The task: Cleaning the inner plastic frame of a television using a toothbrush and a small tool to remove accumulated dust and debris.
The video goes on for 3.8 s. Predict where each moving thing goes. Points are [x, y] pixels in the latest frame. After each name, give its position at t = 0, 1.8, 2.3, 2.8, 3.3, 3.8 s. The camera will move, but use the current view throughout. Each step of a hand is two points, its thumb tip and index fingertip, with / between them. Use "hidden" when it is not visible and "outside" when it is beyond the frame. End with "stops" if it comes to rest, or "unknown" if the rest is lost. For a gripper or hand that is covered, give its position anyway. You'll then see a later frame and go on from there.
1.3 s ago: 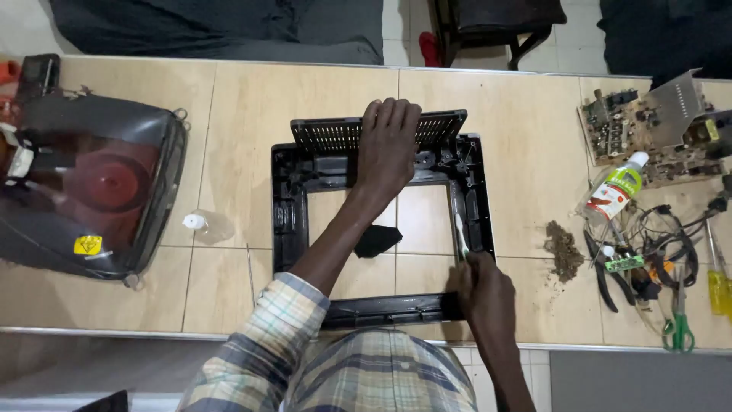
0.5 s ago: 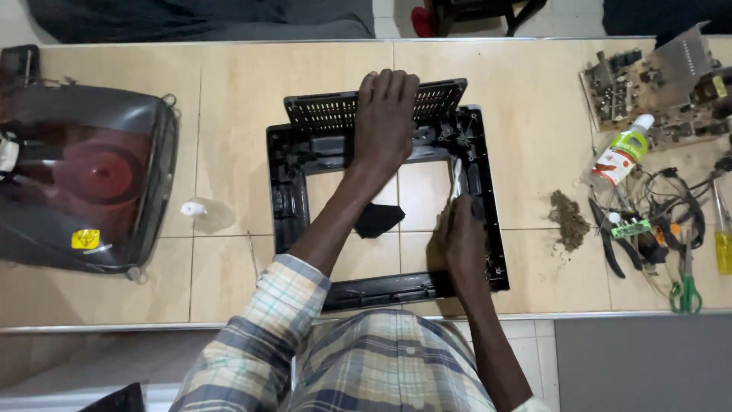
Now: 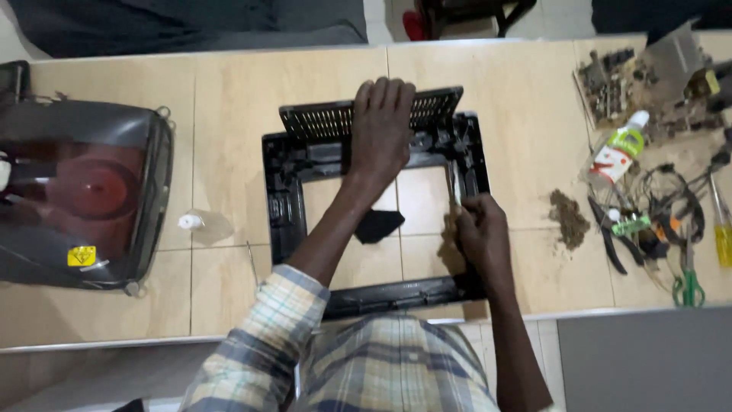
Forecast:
green and white toothbrush: [459, 197] [407, 203] [409, 207] stops
right hand: [460, 209]/[460, 210] [417, 224]/[420, 218] [419, 228]/[421, 222] stops

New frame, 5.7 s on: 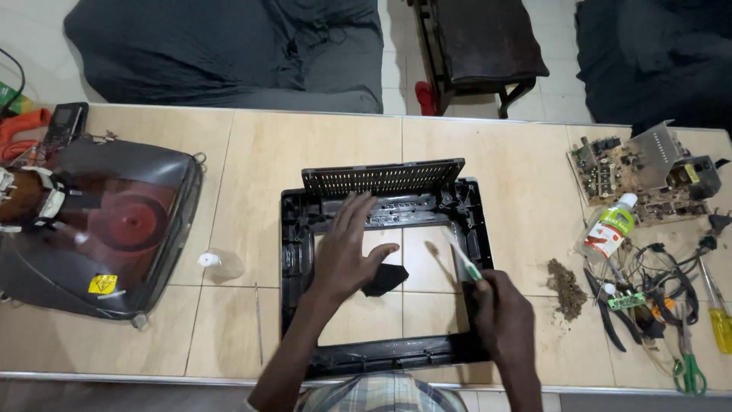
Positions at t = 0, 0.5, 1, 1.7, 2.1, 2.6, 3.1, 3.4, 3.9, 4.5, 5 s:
green and white toothbrush: [468, 264] [526, 274] [506, 275] [504, 273] [503, 271] [507, 275] [518, 275] [520, 277] [470, 266] stops
left hand: [397, 245]/[375, 196] [356, 261]/[337, 224] [342, 298]/[322, 262] [337, 293]/[329, 265] [335, 294]/[327, 267] [330, 290]/[322, 264] [324, 289]/[321, 267] [323, 291]/[308, 255] [325, 291]/[304, 250] [322, 290]/[306, 251] [319, 288]/[294, 248]
right hand: [483, 282]/[479, 276] [528, 294]/[532, 290] [497, 293]/[504, 287] [497, 289]/[503, 286] [497, 290]/[503, 286] [497, 291]/[505, 286] [525, 300]/[516, 292] [524, 303]/[524, 289] [477, 290]/[479, 270] stops

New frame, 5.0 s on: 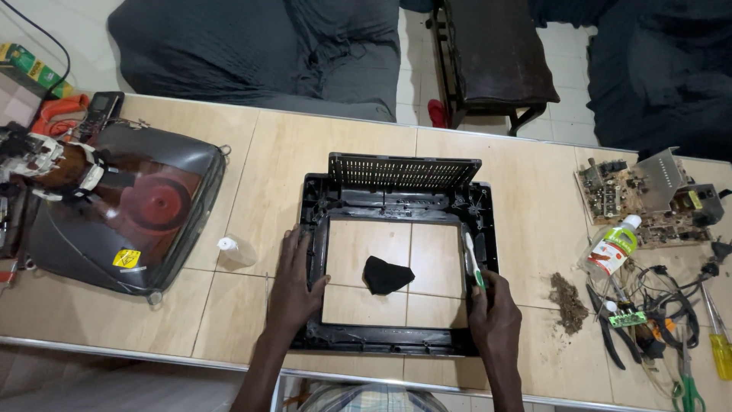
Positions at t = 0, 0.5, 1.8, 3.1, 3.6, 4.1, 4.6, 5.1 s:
green and white toothbrush: [475, 265] [470, 260] [470, 259] [466, 249] [471, 257] [479, 226] [483, 251] [459, 209]
right hand: [480, 289]/[482, 272] [474, 282]/[476, 267] [472, 283]/[476, 264] [467, 268]/[469, 252] [465, 286]/[471, 273] [476, 254]/[478, 242] [483, 270]/[486, 257] [445, 227]/[447, 226]

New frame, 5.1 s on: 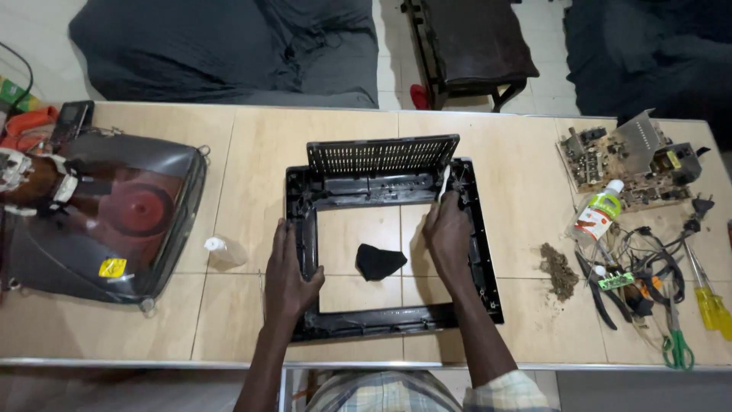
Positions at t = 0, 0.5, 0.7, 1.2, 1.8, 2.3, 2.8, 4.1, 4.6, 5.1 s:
green and white toothbrush: [443, 190] [436, 197] [434, 192] [426, 207] [426, 208] [429, 213] [508, 191] [457, 184] [469, 179] [452, 193]
left hand: [320, 269]/[292, 223] [321, 269]/[292, 222] [322, 269]/[291, 221] [321, 269]/[292, 223] [319, 268]/[292, 223] [319, 271]/[292, 223] [356, 249]/[331, 207] [430, 221]/[411, 183] stops
right hand: [431, 209]/[433, 208] [427, 212]/[433, 209] [422, 214]/[428, 211] [424, 227]/[426, 218] [422, 230]/[425, 220] [437, 235]/[435, 223] [514, 215]/[511, 205] [459, 195]/[454, 188] [464, 195]/[457, 186] [451, 216]/[446, 205]

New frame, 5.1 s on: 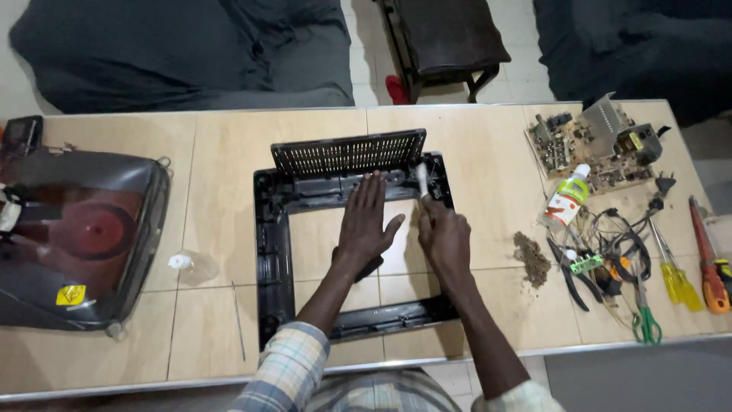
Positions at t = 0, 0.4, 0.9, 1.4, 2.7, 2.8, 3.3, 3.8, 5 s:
green and white toothbrush: [424, 190] [417, 199] [414, 197] [415, 195] [420, 227] [422, 212] [437, 214] [438, 223] [447, 190]
left hand: [406, 221]/[384, 183] [406, 220]/[385, 182] [404, 222]/[385, 184] [404, 223]/[385, 183] [403, 221]/[383, 185] [405, 222]/[385, 185] [404, 220]/[384, 184] [404, 220]/[385, 185] [431, 235]/[408, 187]
right hand: [425, 213]/[420, 203] [418, 217]/[412, 208] [415, 213]/[411, 203] [416, 214]/[411, 205] [422, 231]/[413, 225] [426, 237]/[419, 228] [428, 234]/[425, 226] [438, 235]/[436, 228] [441, 203]/[441, 191]

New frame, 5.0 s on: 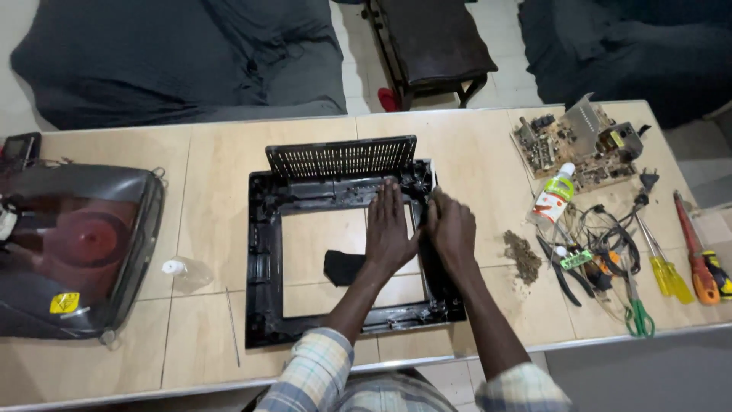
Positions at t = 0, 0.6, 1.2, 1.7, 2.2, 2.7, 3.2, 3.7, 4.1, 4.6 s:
green and white toothbrush: [436, 187] [418, 182] [430, 184] [426, 197] [433, 200] [434, 192] [438, 189] [440, 191] [433, 195] [441, 210]
right hand: [430, 199]/[430, 188] [414, 193]/[412, 186] [427, 195]/[427, 187] [424, 213]/[424, 204] [440, 212]/[435, 202] [453, 207]/[445, 196] [458, 199]/[448, 189] [459, 202]/[451, 192] [456, 213]/[444, 200] [457, 230]/[448, 215]

